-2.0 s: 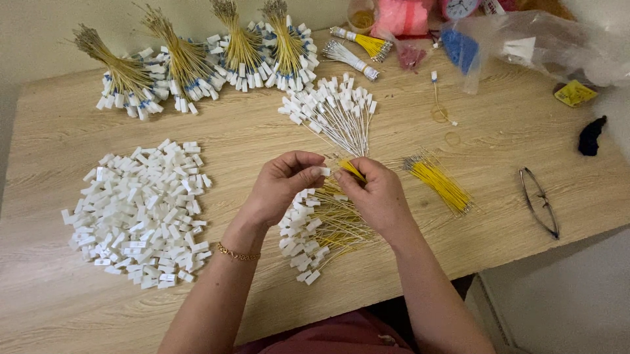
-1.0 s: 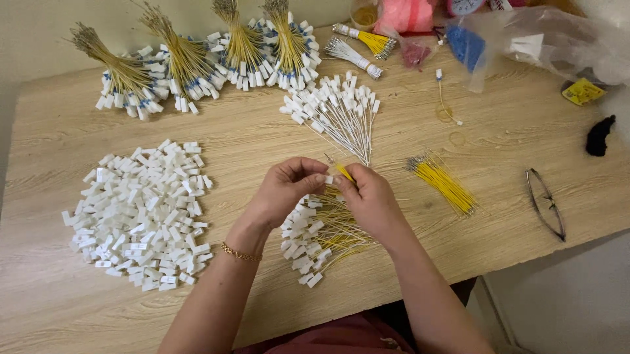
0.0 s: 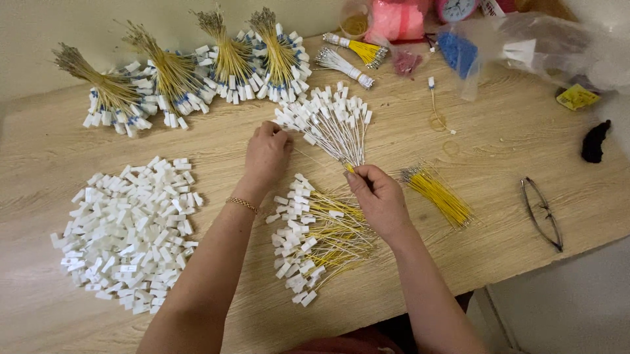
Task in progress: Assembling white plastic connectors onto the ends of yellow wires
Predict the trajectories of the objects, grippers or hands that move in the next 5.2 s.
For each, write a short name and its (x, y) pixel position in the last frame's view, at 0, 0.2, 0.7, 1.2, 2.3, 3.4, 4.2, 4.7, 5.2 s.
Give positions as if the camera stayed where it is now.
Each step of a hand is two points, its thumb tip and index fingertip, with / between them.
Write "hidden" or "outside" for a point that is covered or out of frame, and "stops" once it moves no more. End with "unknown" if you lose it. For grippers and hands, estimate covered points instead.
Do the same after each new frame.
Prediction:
small bunch of yellow wires: (350, 169) (346, 172) (347, 186) (347, 192) (344, 194) (377, 175) (373, 178) (353, 188) (357, 193)
white connector with wire: (287, 141) (290, 147) (299, 165) (311, 192) (319, 195) (335, 176) hidden hidden hidden
white connector with wire: hidden hidden hidden hidden hidden hidden (334, 172) (320, 184) (319, 189)
left hand: (288, 145)/(287, 139) (288, 154)/(286, 147) (313, 190)/(316, 174) (309, 185)/(311, 174) (313, 191)/(320, 183) (313, 203)/(319, 199) (332, 176)/(334, 170) (322, 184)/(327, 178) (313, 184)/(318, 181)
right hand: (350, 175)/(348, 180) (346, 178)/(342, 181) (332, 191)/(333, 193) (331, 194)/(332, 197) (334, 203)/(337, 204) (366, 181)/(364, 184) (362, 183)/(361, 185) (340, 192)/(341, 192) (339, 195)/(341, 193)

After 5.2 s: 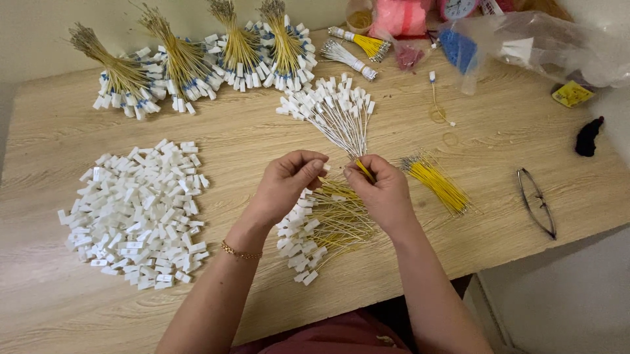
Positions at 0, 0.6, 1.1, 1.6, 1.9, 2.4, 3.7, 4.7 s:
small bunch of yellow wires: (363, 170) (358, 170) (358, 174) (351, 170) (351, 171) (347, 171) hidden hidden
left hand: (321, 163)/(325, 160) (316, 155)/(325, 162) (323, 157)/(329, 164) (321, 157)/(326, 164) (320, 155)/(329, 163) (318, 158)/(326, 167) (284, 148)/(284, 139) (311, 138)/(312, 122)
right hand: (346, 172)/(348, 171) (340, 175)/(341, 172) (337, 180)/(340, 177) (342, 171)/(343, 175) (342, 174)/(343, 175) (340, 171)/(341, 172) (327, 183)/(328, 185) (347, 123)/(352, 114)

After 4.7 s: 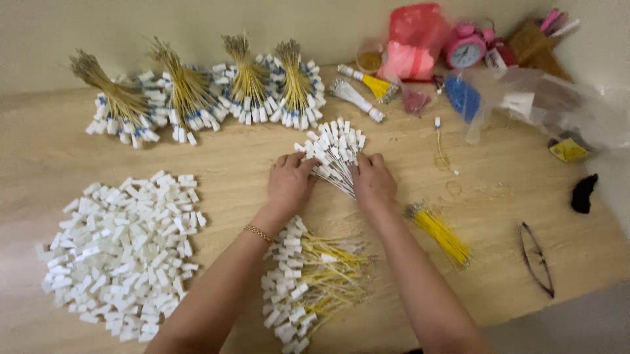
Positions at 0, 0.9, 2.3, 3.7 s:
small bunch of yellow wires: hidden (381, 206) (366, 233) (360, 248)
fan of white wires with connectors: (333, 153) (342, 190) stops
white connector with wire: hidden (301, 196) (344, 226) (328, 243)
left hand: (315, 179)/(316, 162) (301, 207)/(301, 191) (346, 230)/(349, 223) (318, 238)/(326, 235)
right hand: (353, 168)/(359, 159) (382, 209)/(378, 204) (355, 240)/(357, 237) (343, 249)/(344, 243)

